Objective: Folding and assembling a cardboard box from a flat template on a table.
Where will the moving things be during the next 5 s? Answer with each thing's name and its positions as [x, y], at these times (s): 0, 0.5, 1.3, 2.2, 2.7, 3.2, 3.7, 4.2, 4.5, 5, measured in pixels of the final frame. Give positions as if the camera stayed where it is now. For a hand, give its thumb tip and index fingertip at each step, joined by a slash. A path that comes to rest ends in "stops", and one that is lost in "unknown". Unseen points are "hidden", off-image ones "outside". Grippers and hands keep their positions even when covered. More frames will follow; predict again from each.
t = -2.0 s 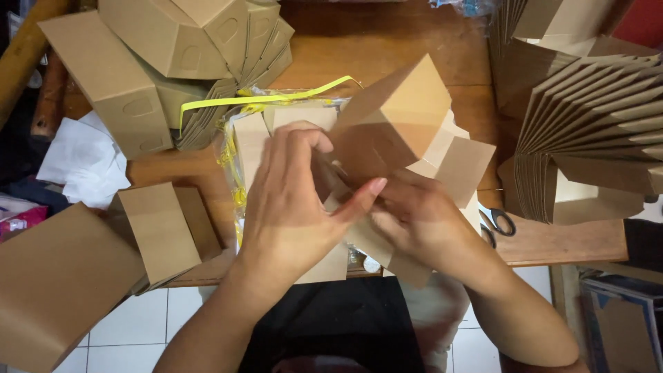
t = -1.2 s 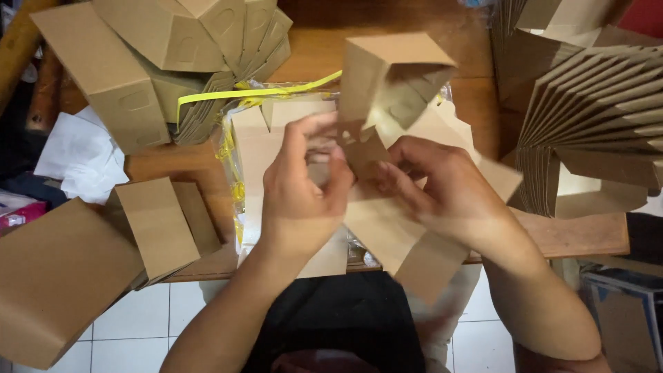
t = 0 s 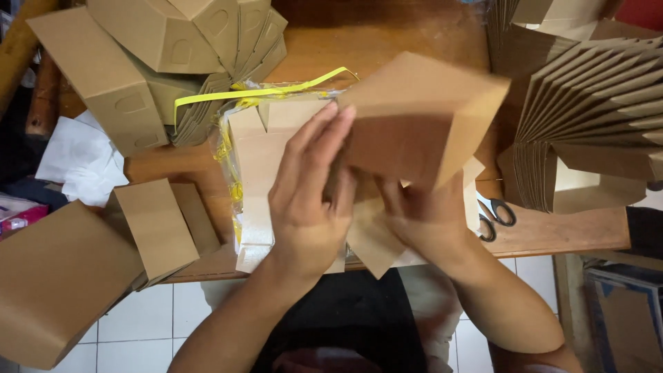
brown cardboard box with hinged lid: [414, 155] [414, 151] [410, 147] [416, 151] [424, 162] [424, 148] [425, 161] [424, 161] [426, 167] [423, 167]
left hand: [336, 157]/[343, 119] [346, 157]/[350, 130] [341, 146]/[345, 132] [355, 172]/[348, 165] [353, 171]/[361, 173] [354, 171]/[362, 162] [361, 166]/[367, 160] [369, 179]/[364, 176] [362, 176]/[363, 175] [381, 189]/[355, 107]
right hand: [384, 164]/[397, 137] [395, 145]/[400, 141] [380, 146]/[374, 150] [388, 175]/[397, 149] [415, 183]/[426, 184] [398, 171]/[407, 161] [406, 182]/[430, 153] [398, 170]/[427, 194] [405, 168]/[422, 189] [407, 177]/[426, 197]

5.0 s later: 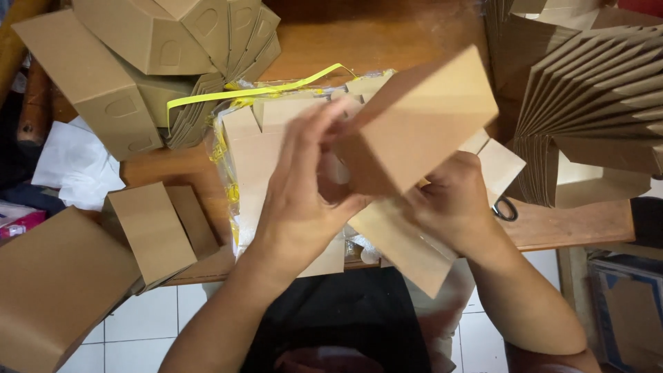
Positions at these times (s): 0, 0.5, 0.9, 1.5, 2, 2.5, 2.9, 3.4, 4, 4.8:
brown cardboard box with hinged lid: [420, 166] [418, 171] [419, 168] [414, 166] [420, 172] [406, 166] [385, 180] [405, 173] [388, 150] [374, 112]
left hand: [377, 189]/[347, 107] [362, 195]/[357, 114] [358, 189]/[355, 120] [368, 190]/[339, 119] [364, 187]/[346, 120] [359, 167]/[314, 108] [317, 164]/[285, 92] [354, 160]/[301, 84] [350, 184]/[341, 159] [364, 180]/[342, 146]
right hand: [404, 176]/[424, 196] [379, 183]/[386, 147] [396, 176]/[406, 181] [387, 176]/[416, 195] [389, 175]/[400, 185] [391, 174]/[386, 168] [446, 151]/[459, 124] [447, 119]/[445, 114] [436, 153]/[440, 98] [422, 152]/[433, 130]

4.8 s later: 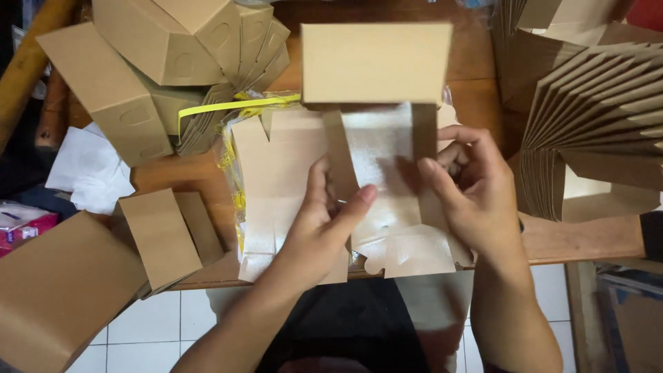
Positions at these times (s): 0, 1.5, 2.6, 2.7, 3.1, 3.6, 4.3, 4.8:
brown cardboard box with hinged lid: [378, 124] [355, 126] [356, 120] [351, 123] [357, 139] [368, 134] [365, 134] [354, 138]
left hand: [367, 191]/[346, 157] [393, 217]/[382, 214] [388, 192]/[387, 185] [391, 200]/[389, 187] [404, 215]/[404, 202] [412, 214]/[420, 191] [410, 212]/[411, 191] [416, 212]/[419, 183]
right hand: [425, 164]/[437, 143] [432, 168]/[407, 172] [401, 194]/[428, 194] [403, 196]/[429, 196] [408, 211]/[436, 215] [418, 205]/[449, 211] [424, 211]/[431, 209] [436, 196]/[436, 198]

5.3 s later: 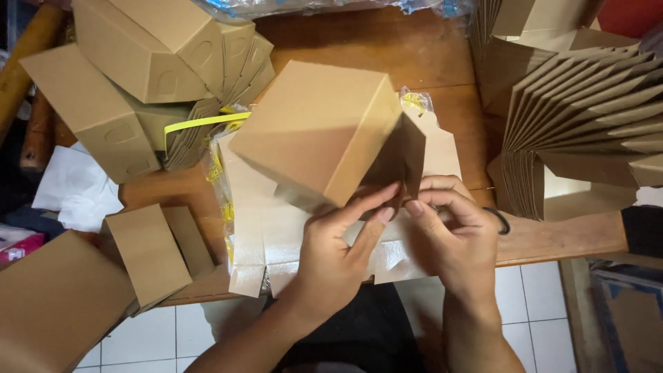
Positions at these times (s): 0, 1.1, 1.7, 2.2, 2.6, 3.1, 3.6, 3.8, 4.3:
brown cardboard box with hinged lid: [331, 145] [322, 137] [376, 157] [360, 140] [362, 140] [381, 132] [384, 129] [381, 129] [365, 122]
left hand: [391, 213]/[399, 188] [382, 213]/[387, 173] [365, 247]/[394, 218] [337, 200]/[350, 199] [349, 191]/[360, 188] [387, 209]/[394, 205] [381, 201]/[386, 214] [369, 196]/[379, 203] [351, 184]/[368, 193]
right hand: [411, 204]/[412, 204] [380, 212]/[392, 199] [471, 155]/[467, 140] [451, 135]/[450, 126] [486, 124]/[472, 97] [428, 173]/[464, 134] [435, 173]/[453, 179] [452, 171]/[462, 194] [458, 172]/[486, 153]

